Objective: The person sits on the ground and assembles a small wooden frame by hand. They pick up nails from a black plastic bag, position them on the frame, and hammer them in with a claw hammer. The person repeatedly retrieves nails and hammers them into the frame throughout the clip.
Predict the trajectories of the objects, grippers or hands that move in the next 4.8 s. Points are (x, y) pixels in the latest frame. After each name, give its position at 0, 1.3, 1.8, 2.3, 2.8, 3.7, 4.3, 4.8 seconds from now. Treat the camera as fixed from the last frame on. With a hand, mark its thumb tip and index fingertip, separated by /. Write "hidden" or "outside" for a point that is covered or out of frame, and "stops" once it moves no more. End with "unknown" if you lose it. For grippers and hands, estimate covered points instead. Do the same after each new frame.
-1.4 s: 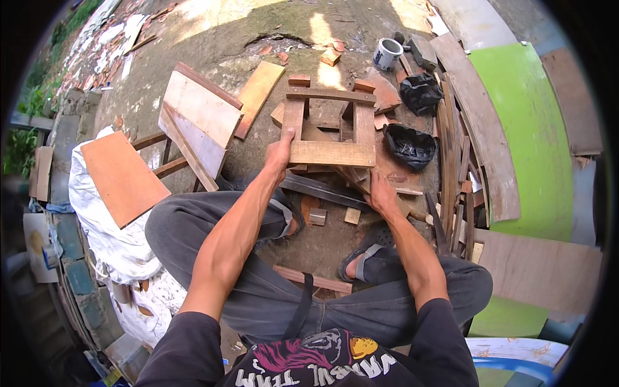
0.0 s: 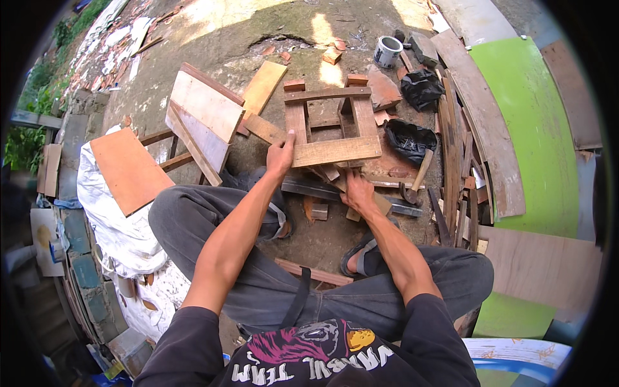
long wooden plank: (324, 170) (306, 168) (317, 175) stops
left hand: (293, 131)/(291, 145) (299, 135)/(292, 152) (297, 132)/(289, 149) (298, 134)/(286, 153) (259, 138)/(274, 141) (273, 145)/(275, 149) (269, 144)/(275, 148) (284, 140)/(293, 148)
right hand: (344, 194)/(348, 169) (306, 179)/(319, 172) (305, 180)/(315, 180) (299, 178)/(311, 177) (396, 145)/(392, 151) (380, 121)/(369, 129) (394, 129)/(384, 138) (387, 137)/(389, 143)

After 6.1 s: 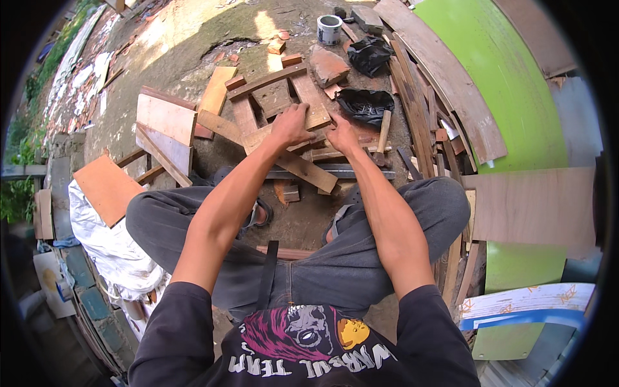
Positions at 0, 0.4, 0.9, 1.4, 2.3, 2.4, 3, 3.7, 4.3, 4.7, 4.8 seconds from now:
small wooden frame: (278, 103) (279, 99) (277, 107) (282, 107) (284, 122) (284, 124) (292, 114) (288, 113) (281, 107) stops
left hand: (313, 136)/(306, 105) (314, 133)/(307, 104) (238, 134)/(235, 139) (256, 137)/(246, 127) (232, 142)/(248, 142) (230, 143)/(248, 143) (239, 134)/(259, 133) (237, 135)/(257, 134) (256, 136)/(244, 125) (264, 163)/(253, 128) (262, 159)/(252, 126)
right hand: (327, 130)/(326, 111) (326, 130)/(324, 114) (320, 152)/(322, 146) (299, 129)/(281, 127) (287, 139)/(276, 158) (286, 140)/(276, 159) (351, 137)/(343, 144) (313, 111)/(327, 103) (336, 112)/(351, 106) (284, 148)/(287, 115) (281, 148)/(283, 117)

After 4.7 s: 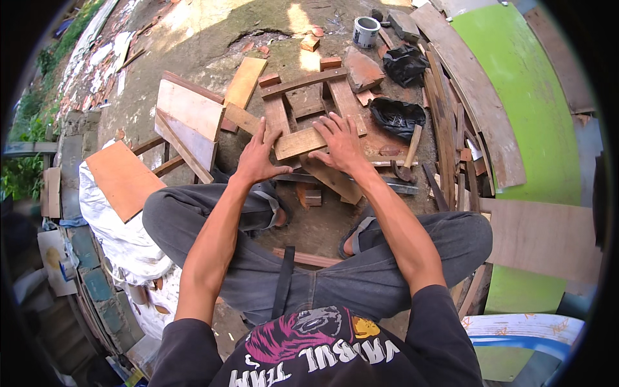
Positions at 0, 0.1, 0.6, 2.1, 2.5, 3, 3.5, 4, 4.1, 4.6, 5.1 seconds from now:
left hand: (289, 169)/(279, 131) (287, 164)/(278, 129) (284, 163)/(279, 134) (283, 151)/(280, 157) (281, 146)/(270, 135) (318, 128)/(307, 126) (315, 130)/(305, 135) (316, 132)/(304, 137) (317, 131)/(305, 136) (318, 129)/(306, 133) (299, 123)/(298, 117)
right hand: (311, 155)/(317, 122) (308, 155)/(312, 123) (307, 154)/(313, 126) (307, 154)/(316, 124) (308, 152)/(316, 122) (380, 125)/(389, 111) (400, 122)/(400, 119) (399, 125)/(400, 126) (400, 126)/(401, 126) (402, 99)/(401, 97) (364, 124)/(363, 121)

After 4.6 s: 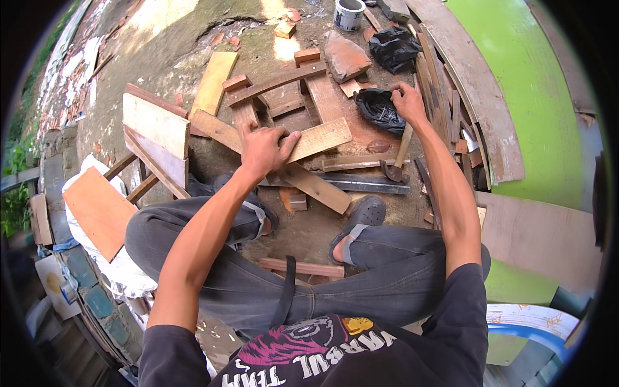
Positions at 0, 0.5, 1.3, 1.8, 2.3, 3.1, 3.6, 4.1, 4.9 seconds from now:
small wooden frame: (285, 108) (293, 105) (297, 102) (296, 101) (294, 106) (297, 106) (296, 106) (299, 99) (275, 119)
metal nail: hidden (348, 127) (277, 166) (265, 169) (262, 170) (266, 168) (266, 169) hidden hidden
left hand: (296, 136)/(283, 140) (274, 131)/(272, 123) (261, 168)/(262, 138) (245, 143)/(249, 139) (258, 155)/(266, 159) (264, 152)/(276, 153) (262, 152)/(269, 158) (250, 149)/(256, 152) (343, 124)/(333, 108)
right hand: (392, 90)/(390, 88) (349, 132)/(348, 127) (279, 168)/(280, 162) (269, 168)/(269, 164) (272, 167)/(268, 163) (276, 166)/(274, 165) (281, 169)/(273, 168) (269, 175)/(267, 172) (393, 121)/(393, 121)

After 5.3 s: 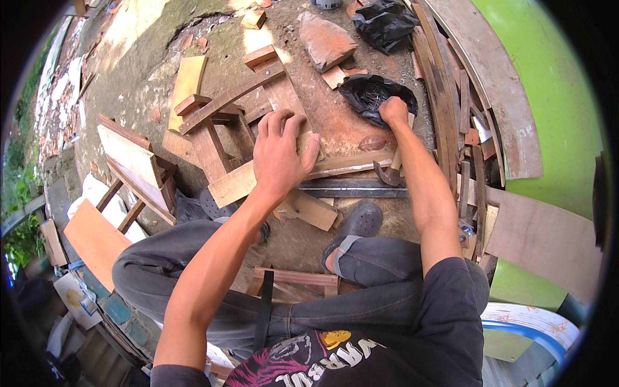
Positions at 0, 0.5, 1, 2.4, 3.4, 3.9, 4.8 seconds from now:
small wooden frame: (247, 131) (246, 130) (246, 130) (249, 117) stops
crumpled black plastic bag: (385, 25) (385, 25) (376, 44) (370, 75) (368, 81) stops
left hand: (314, 137)/(302, 119) (313, 140)/(301, 120) (314, 141)/(302, 120) (362, 74)/(360, 69) (358, 95)/(357, 70) (355, 93)/(354, 81) (355, 92)/(354, 80)
right hand: (384, 103)/(387, 103) (377, 56)/(379, 45) (382, 75)/(382, 73) (383, 89)/(381, 81) (377, 84)/(379, 80) (383, 83)/(382, 82) (386, 85)/(383, 86)

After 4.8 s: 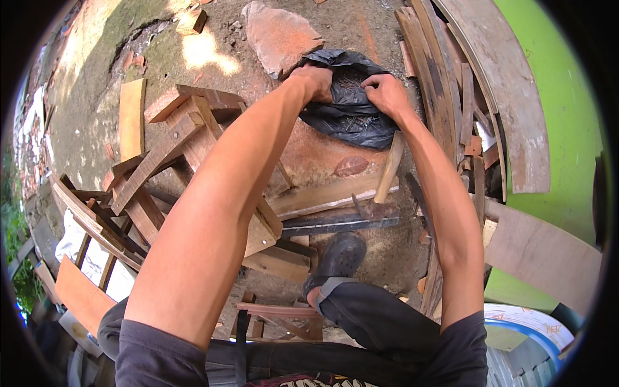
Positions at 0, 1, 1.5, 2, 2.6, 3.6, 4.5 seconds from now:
crumpled black plastic bag: (345, 84) (346, 82) (347, 69) stops
metal nail: hidden (358, 79) (342, 128) (192, 235) (177, 253) (183, 253) (186, 253)
left hand: (327, 99)/(327, 81) (330, 98)/(328, 68) (319, 94)/(318, 85) (202, 246)/(203, 234) (182, 260)/(176, 253) stops
right hand: (368, 87)/(364, 87) (364, 78)/(363, 75) (355, 129)/(355, 117) (195, 247)/(197, 230) (211, 242)/(217, 226) (241, 235)/(254, 224) (374, 177)/(375, 164)

